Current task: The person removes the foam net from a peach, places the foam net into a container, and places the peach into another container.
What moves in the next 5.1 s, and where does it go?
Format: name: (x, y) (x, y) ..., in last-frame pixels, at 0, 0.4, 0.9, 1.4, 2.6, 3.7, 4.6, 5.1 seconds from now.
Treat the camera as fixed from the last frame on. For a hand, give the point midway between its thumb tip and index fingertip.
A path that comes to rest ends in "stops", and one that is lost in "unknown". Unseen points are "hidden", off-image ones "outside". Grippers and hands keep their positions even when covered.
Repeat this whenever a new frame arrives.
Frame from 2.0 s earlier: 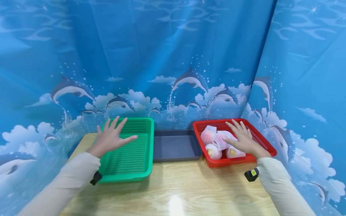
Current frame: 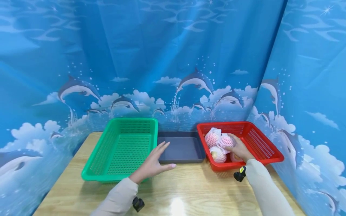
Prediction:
pink and yellow peach: (226, 142) (226, 142) (226, 143) (228, 141) (211, 145) (189, 165) (184, 168) (184, 168)
white foam net: (225, 142) (225, 142) (225, 143) (227, 142) (210, 147) (189, 166) (183, 170) (182, 170)
right hand: (225, 141) (224, 141) (225, 142) (227, 139) (209, 143) (187, 162) (182, 166) (182, 166)

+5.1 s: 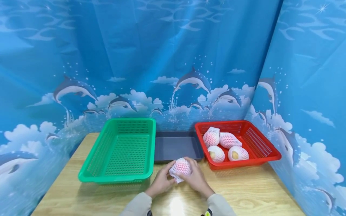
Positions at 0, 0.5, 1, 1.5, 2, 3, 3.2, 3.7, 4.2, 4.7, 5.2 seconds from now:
left hand: (175, 171) (175, 171) (175, 170) (176, 170) (177, 167) (177, 162) (173, 158) (154, 152) (143, 154) (144, 155) (151, 154)
right hand: (181, 165) (183, 165) (183, 165) (184, 165) (185, 167) (189, 159) (192, 155) (208, 150) (216, 152) (216, 152) (212, 153)

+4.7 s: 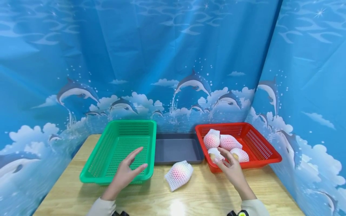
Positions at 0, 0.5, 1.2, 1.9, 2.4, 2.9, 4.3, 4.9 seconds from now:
pink and yellow peach: (181, 173) (181, 173) (181, 173) (181, 172) (181, 172) (181, 172) (184, 168) (186, 161)
white foam net: (180, 175) (180, 175) (180, 175) (180, 174) (180, 174) (180, 174) (182, 170) (184, 162)
left hand: (144, 156) (151, 155) (171, 159) (177, 168) (176, 171) (176, 173) (179, 168) (176, 161)
right hand: (216, 154) (211, 154) (198, 158) (188, 165) (183, 169) (181, 170) (183, 166) (186, 159)

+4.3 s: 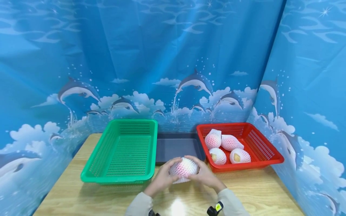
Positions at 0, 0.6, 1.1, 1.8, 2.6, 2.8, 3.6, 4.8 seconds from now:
pink and yellow peach: (185, 169) (187, 162) (189, 155) (188, 157) (184, 159) (183, 159) (177, 161) (170, 161)
white foam net: (184, 170) (185, 163) (186, 156) (186, 157) (184, 160) (184, 161) (181, 162) (181, 160)
left hand: (181, 168) (177, 161) (170, 157) (172, 161) (174, 161) (173, 161) (173, 162) (168, 162)
right hand: (184, 166) (187, 160) (190, 153) (190, 154) (188, 157) (187, 158) (187, 158) (189, 156)

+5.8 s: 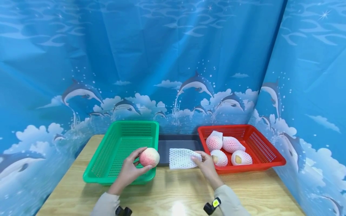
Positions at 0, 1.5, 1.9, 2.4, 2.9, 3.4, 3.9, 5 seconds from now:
pink and yellow peach: (150, 158) (122, 166) (121, 165) (121, 163) (121, 163) (127, 162) stops
white foam net: (184, 158) (177, 155) stops
left hand: (149, 157) (123, 165) (122, 162) (122, 160) (121, 159) (122, 159) (122, 155) (138, 152)
right hand: (192, 155) (184, 154) (183, 154) (182, 154) (182, 152) (182, 149) (183, 146) (206, 141)

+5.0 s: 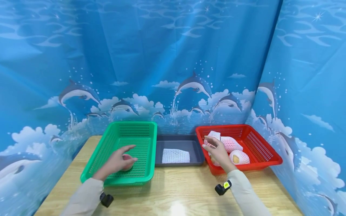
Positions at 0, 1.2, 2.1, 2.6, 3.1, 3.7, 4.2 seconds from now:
yellowish peach in foam net: (216, 159) (216, 159) (216, 158) (216, 157) (216, 157) (218, 154) (217, 150)
left hand: (136, 152) (150, 158) (158, 164) (161, 163) (162, 163) (165, 162) (170, 161)
right hand: (203, 141) (214, 153) (213, 157) (214, 157) (213, 157) (215, 151) (216, 148)

